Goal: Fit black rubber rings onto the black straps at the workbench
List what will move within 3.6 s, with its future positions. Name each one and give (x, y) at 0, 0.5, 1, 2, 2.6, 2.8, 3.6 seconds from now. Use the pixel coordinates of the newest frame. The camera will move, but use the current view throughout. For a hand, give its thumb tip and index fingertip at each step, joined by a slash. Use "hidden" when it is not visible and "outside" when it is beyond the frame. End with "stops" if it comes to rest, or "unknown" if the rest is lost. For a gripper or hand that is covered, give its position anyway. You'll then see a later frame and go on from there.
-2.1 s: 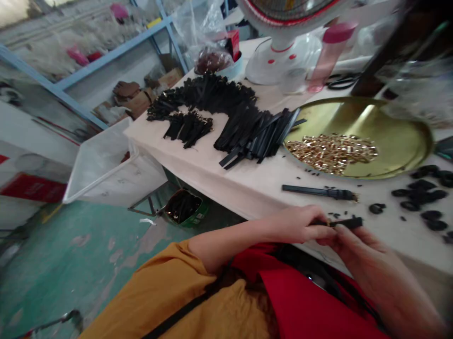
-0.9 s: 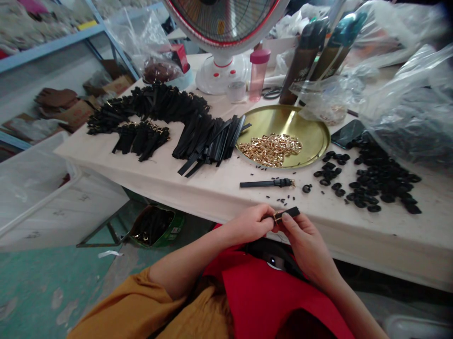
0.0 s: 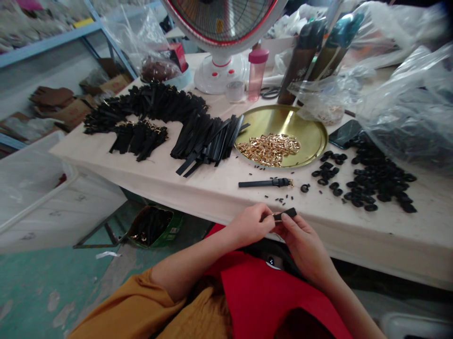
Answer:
black strap with gold buckle: (282, 216) (282, 216) (284, 217) (291, 206) (297, 197) (288, 188) (234, 186)
left hand: (270, 219)/(271, 222) (279, 222)/(275, 224) (279, 221)/(275, 228) (291, 214)/(285, 218) unknown
right hand: (283, 215)/(277, 216) (282, 218)/(278, 219) (284, 219)/(280, 220) (294, 207)/(294, 210) (304, 204)/(296, 210) (299, 206)/(294, 204) (310, 158)/(307, 158)

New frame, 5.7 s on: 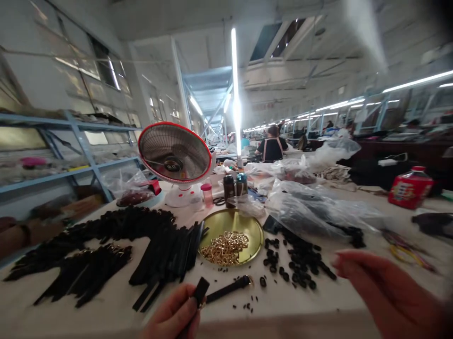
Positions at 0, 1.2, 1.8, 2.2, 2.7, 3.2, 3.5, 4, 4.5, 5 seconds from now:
black strap with gold buckle: (199, 294) (220, 281) (213, 304) (216, 320) (224, 317) (237, 295) (233, 298) (236, 297) (240, 305) (245, 307)
black rubber ring: hidden hidden hidden hidden (269, 240) (247, 281) (247, 296) (241, 292) (244, 298) (249, 302)
left hand: (199, 291)/(201, 300) (225, 278)/(225, 291) (221, 292)/(222, 301) (224, 297)/(227, 306) (229, 301)/(235, 291) (236, 297)/(237, 308) (235, 302)/(237, 311) (235, 301)/(238, 311) (242, 310)/(244, 326) (246, 312)/(251, 327)
right hand: (344, 272)/(338, 261) (285, 236)/(288, 236) (287, 250)/(289, 254) (269, 243)/(272, 245) (270, 244)/(270, 240) (247, 277)/(246, 278) (249, 292)/(248, 287) (244, 296)/(246, 291) (246, 290)/(242, 286) (251, 299)/(248, 284)

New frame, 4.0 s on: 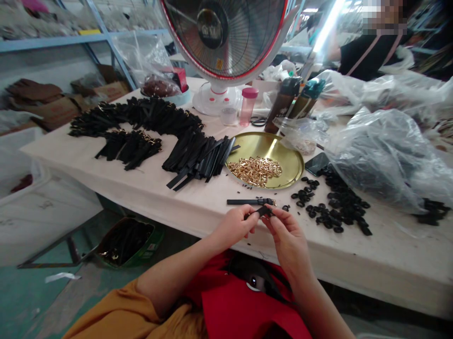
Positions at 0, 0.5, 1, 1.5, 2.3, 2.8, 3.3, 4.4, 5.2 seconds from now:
black strap with gold buckle: (260, 213) (262, 219) (269, 224) (260, 228) (262, 223) (270, 229) (261, 234) (257, 245) (264, 245)
black rubber ring: (268, 212) (268, 217) (275, 222) (267, 225) (264, 223) (270, 229) (259, 234) (263, 250) (262, 244)
left hand: (260, 216)/(258, 222) (264, 224)/(260, 233) (270, 228)/(269, 237) (262, 234)/(263, 214) (258, 231)/(253, 218) (268, 239)/(266, 237) (254, 241)/(258, 243) (264, 248)/(260, 251) (259, 251)/(262, 254)
right hand: (272, 216)/(273, 213) (274, 212)/(268, 207) (279, 222)/(279, 209) (272, 224)/(270, 224) (264, 225)/(263, 225) (276, 228)/(274, 233) (266, 231)/(265, 239) (267, 252)/(270, 252) (268, 238)/(271, 240)

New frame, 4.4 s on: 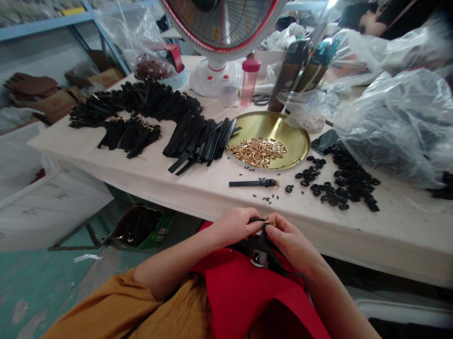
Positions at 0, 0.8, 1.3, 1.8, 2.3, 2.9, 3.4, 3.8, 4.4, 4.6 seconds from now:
black strap with gold buckle: (258, 222) (265, 222) (268, 229) (265, 239) (268, 233) (270, 239) (271, 236) stops
black rubber ring: (263, 226) (263, 222) (266, 229) (263, 239) (265, 233) (266, 239) (269, 236) stops
left hand: (265, 224)/(261, 228) (260, 227)/(263, 230) (263, 230)/(265, 229) (259, 239)/(269, 238) (262, 238)/(261, 242) (263, 243)/(260, 253) (267, 244)/(259, 249) (266, 239)/(263, 248) (266, 234)/(253, 241) (270, 236)/(259, 246)
right hand: (267, 228)/(271, 228) (269, 215)/(273, 218) (266, 226)/(267, 229) (267, 237)/(267, 240) (271, 230)/(273, 234) (271, 236)/(273, 240) (275, 232)/(276, 238) (274, 230)/(275, 236) (271, 228)/(269, 228) (274, 229)/(270, 229)

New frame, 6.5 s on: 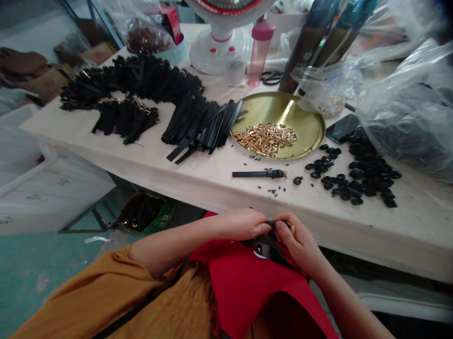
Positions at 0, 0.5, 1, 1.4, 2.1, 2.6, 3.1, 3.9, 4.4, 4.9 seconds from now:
black strap with gold buckle: (273, 226) (276, 222) (274, 172) (274, 172) (129, 122) (135, 118) hidden hidden hidden hidden
black strap with gold buckle: (259, 173) (259, 173) (273, 177) (273, 176) (134, 126) (142, 121) hidden hidden hidden hidden
black rubber ring: (271, 226) (277, 222) (278, 173) (277, 172) hidden hidden hidden hidden hidden hidden
left hand: (270, 231)/(258, 238) (277, 230)/(265, 237) (269, 179)/(265, 173) (262, 174)/(260, 174) (147, 128)/(141, 117) (144, 129)/(140, 125) (215, 97)/(216, 85) (363, 125)/(360, 106) (367, 119)/(355, 105) (366, 118)/(368, 101)
right hand: (278, 223)/(276, 228) (284, 220)/(276, 220) (302, 176)/(299, 173) (292, 180)/(289, 177) (287, 182)/(286, 179) (290, 173)/(286, 183) (353, 139)/(343, 133) (404, 142)/(383, 145) (406, 141)/(386, 144) (413, 142)/(390, 145)

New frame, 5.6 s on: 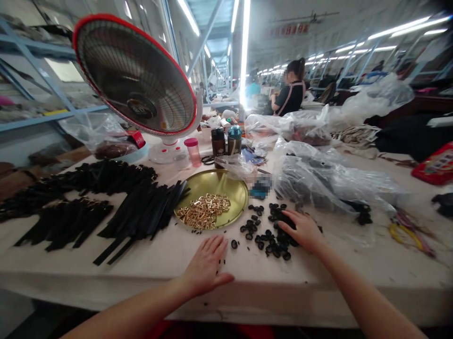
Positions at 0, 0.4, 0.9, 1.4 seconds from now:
left hand: (232, 279)/(228, 242) (252, 257)/(245, 230) (184, 277)/(182, 252) (154, 309)/(163, 287)
right hand: (280, 221)/(282, 212) (312, 237)/(318, 226) (322, 243)/(323, 238) (325, 245)/(326, 239)

